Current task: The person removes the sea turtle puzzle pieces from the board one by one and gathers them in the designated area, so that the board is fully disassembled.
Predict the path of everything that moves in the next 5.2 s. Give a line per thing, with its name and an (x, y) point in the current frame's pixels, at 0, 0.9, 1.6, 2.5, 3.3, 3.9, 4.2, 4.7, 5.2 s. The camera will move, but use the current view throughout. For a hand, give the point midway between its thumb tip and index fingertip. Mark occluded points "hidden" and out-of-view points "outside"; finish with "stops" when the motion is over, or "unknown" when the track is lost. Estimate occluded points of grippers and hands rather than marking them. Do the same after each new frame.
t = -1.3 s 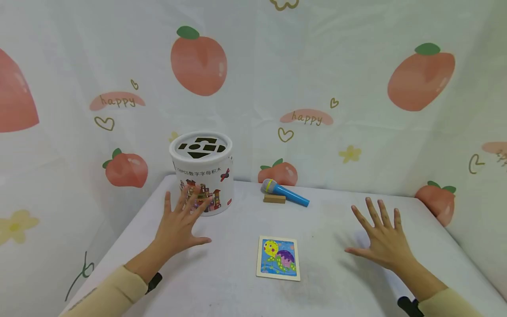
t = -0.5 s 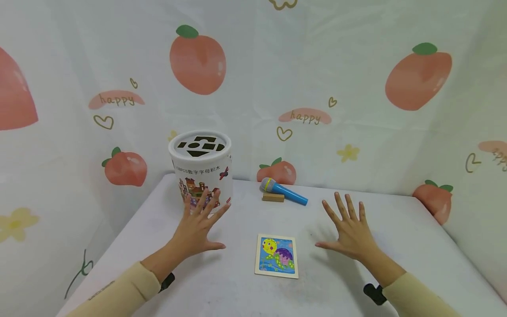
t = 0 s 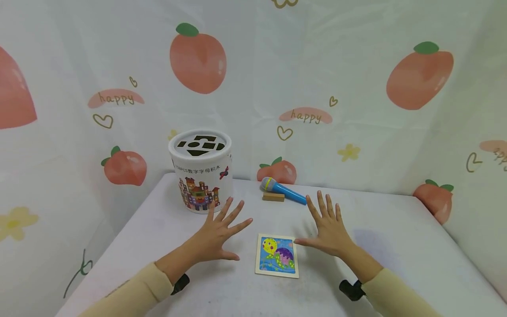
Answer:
blue and yellow corner puzzle piece (turtle face): (268, 243) (268, 243) (266, 243) (265, 245) (266, 244) (266, 244) (266, 243) (268, 241) (285, 238)
left hand: (244, 243) (264, 260) (265, 269) stops
right hand: (299, 221) (269, 231) (263, 239) (263, 243) (263, 242) (264, 241) (266, 240) (269, 237) (286, 235)

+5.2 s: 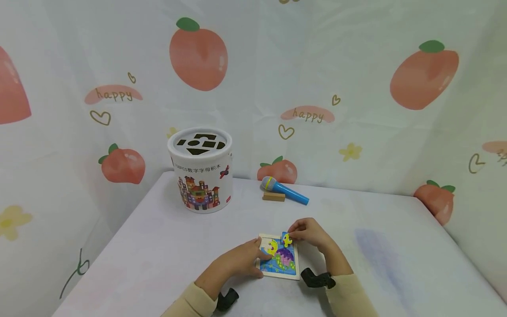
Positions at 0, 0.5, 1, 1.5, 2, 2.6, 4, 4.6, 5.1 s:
blue and yellow corner puzzle piece (turtle face): (286, 239) (303, 237) (310, 240) stops
right hand: (287, 235) (305, 235) (312, 238) (311, 240) (310, 240) (310, 240) (307, 243) (289, 237) (274, 243)

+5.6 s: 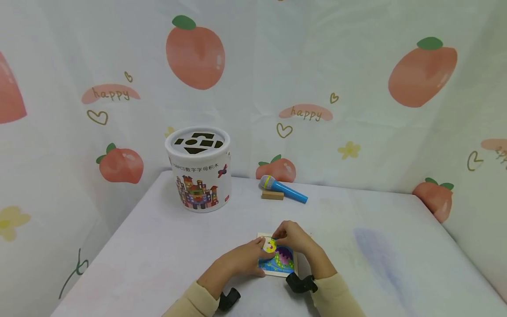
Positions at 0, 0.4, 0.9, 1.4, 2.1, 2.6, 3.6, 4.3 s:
yellow and blue edge puzzle piece (back of turtle head): (275, 243) (274, 242) (274, 242) (275, 241) (280, 238) (299, 238) (323, 241) (323, 241)
right hand: (273, 242) (272, 242) (273, 241) (274, 241) (280, 237) (299, 235) (324, 239) (324, 240)

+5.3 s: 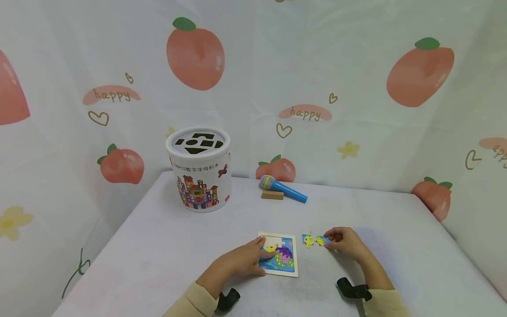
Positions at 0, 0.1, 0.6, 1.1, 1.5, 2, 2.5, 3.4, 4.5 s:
right hand: (324, 244) (323, 244) (323, 241) (296, 243) (284, 244) (283, 243) (282, 242) (282, 242) (291, 236)

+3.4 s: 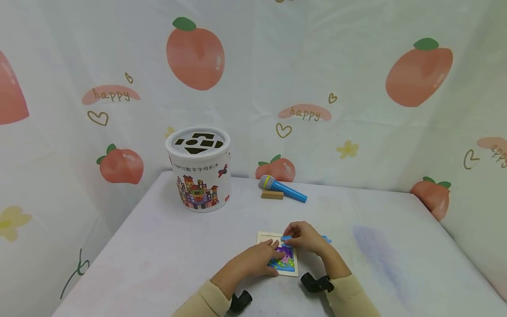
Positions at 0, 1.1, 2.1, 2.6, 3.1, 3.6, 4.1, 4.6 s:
blue corner puzzle piece: (287, 240) (294, 238) (326, 238) (337, 239) stops
right hand: (282, 241) (291, 236) (322, 236) (337, 238) (338, 239) (335, 243) stops

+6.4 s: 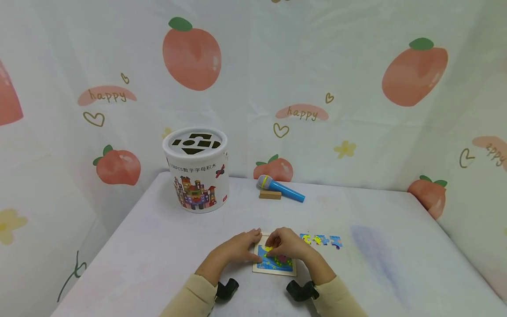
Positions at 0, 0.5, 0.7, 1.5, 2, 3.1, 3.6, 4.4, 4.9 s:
blue edge puzzle piece with yellow turtle chin: (264, 251) (264, 252) (264, 251) (265, 250) (265, 250) (291, 249) (303, 252) (307, 254) (308, 253)
right hand: (264, 253) (262, 253) (262, 252) (264, 248) (264, 248) (291, 247) (303, 250) (309, 254) (309, 260)

